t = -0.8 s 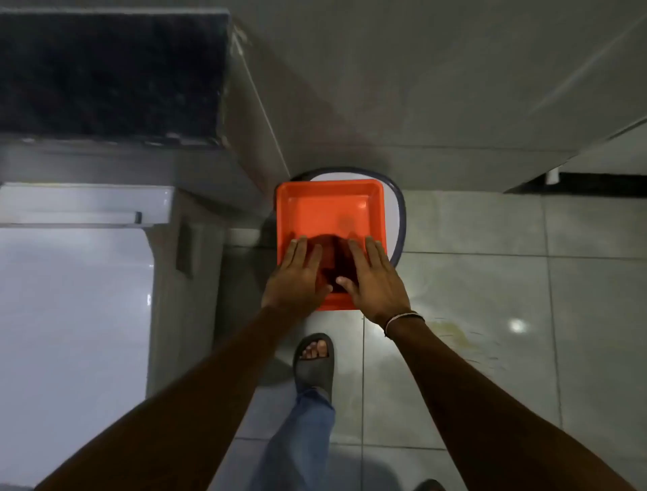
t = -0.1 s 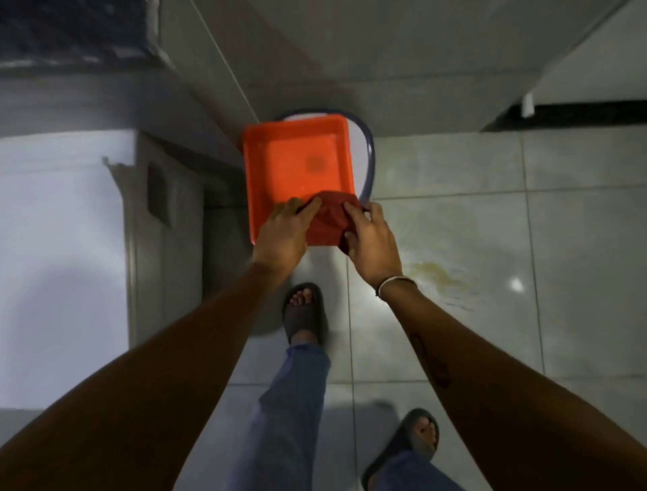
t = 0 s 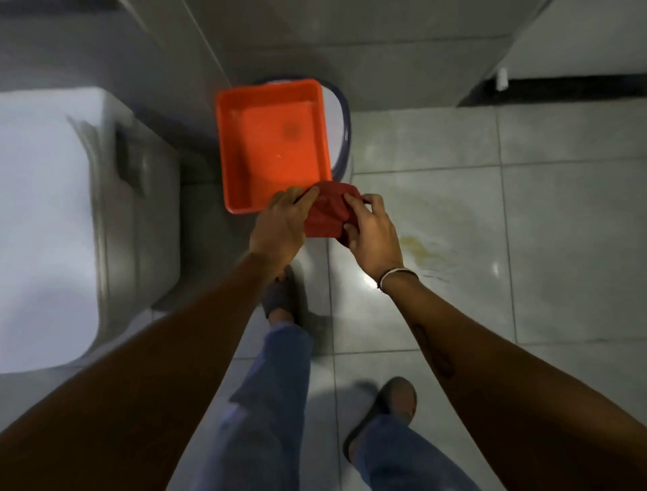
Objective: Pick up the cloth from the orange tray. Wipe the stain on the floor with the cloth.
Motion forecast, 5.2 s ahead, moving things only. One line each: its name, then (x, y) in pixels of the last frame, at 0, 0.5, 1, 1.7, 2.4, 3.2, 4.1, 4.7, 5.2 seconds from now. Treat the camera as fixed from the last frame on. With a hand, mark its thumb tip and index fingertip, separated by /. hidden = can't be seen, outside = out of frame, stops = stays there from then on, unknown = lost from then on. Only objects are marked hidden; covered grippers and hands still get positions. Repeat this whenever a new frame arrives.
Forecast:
dark red cloth: (330, 210) (394, 306) (393, 287) (425, 291) (409, 274) (433, 258) (433, 221) (462, 212) (465, 202)
left hand: (299, 221)/(310, 191) (365, 310)/(382, 288) (360, 310)/(357, 273) (356, 316)/(355, 271) (361, 314)/(358, 261) (360, 311)/(357, 259) (364, 305)/(356, 253) (371, 285)/(363, 231) (370, 285)/(362, 230)
right hand: (352, 229)/(349, 197) (409, 315)/(408, 296) (381, 289)/(395, 273) (411, 286)/(428, 274) (398, 281)/(407, 264) (419, 260)/(436, 246) (418, 221)/(433, 207) (438, 204)/(456, 195) (445, 200)/(464, 191)

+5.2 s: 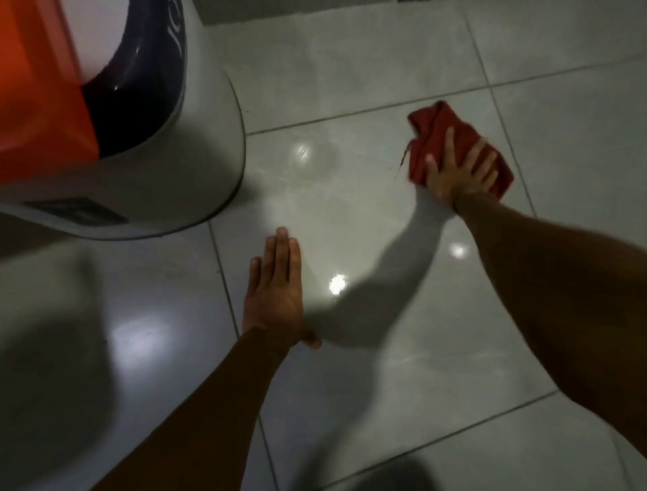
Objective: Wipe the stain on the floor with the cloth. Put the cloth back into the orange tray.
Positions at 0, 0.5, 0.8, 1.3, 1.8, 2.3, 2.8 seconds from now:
dark red cloth: (457, 152) (511, 266) (370, 367) (399, 325) (384, 350) (373, 371) hidden
left hand: (325, 343)/(286, 237) (325, 351)/(288, 242) (323, 386)/(287, 314) (328, 418)/(298, 340) (343, 409)/(300, 340) (348, 382)/(343, 373) unknown
right hand: (424, 155)/(450, 134) (480, 250)/(503, 232) (348, 396)/(348, 352) (373, 359)/(382, 317) (369, 376)/(376, 320) (391, 380)/(387, 362) unknown

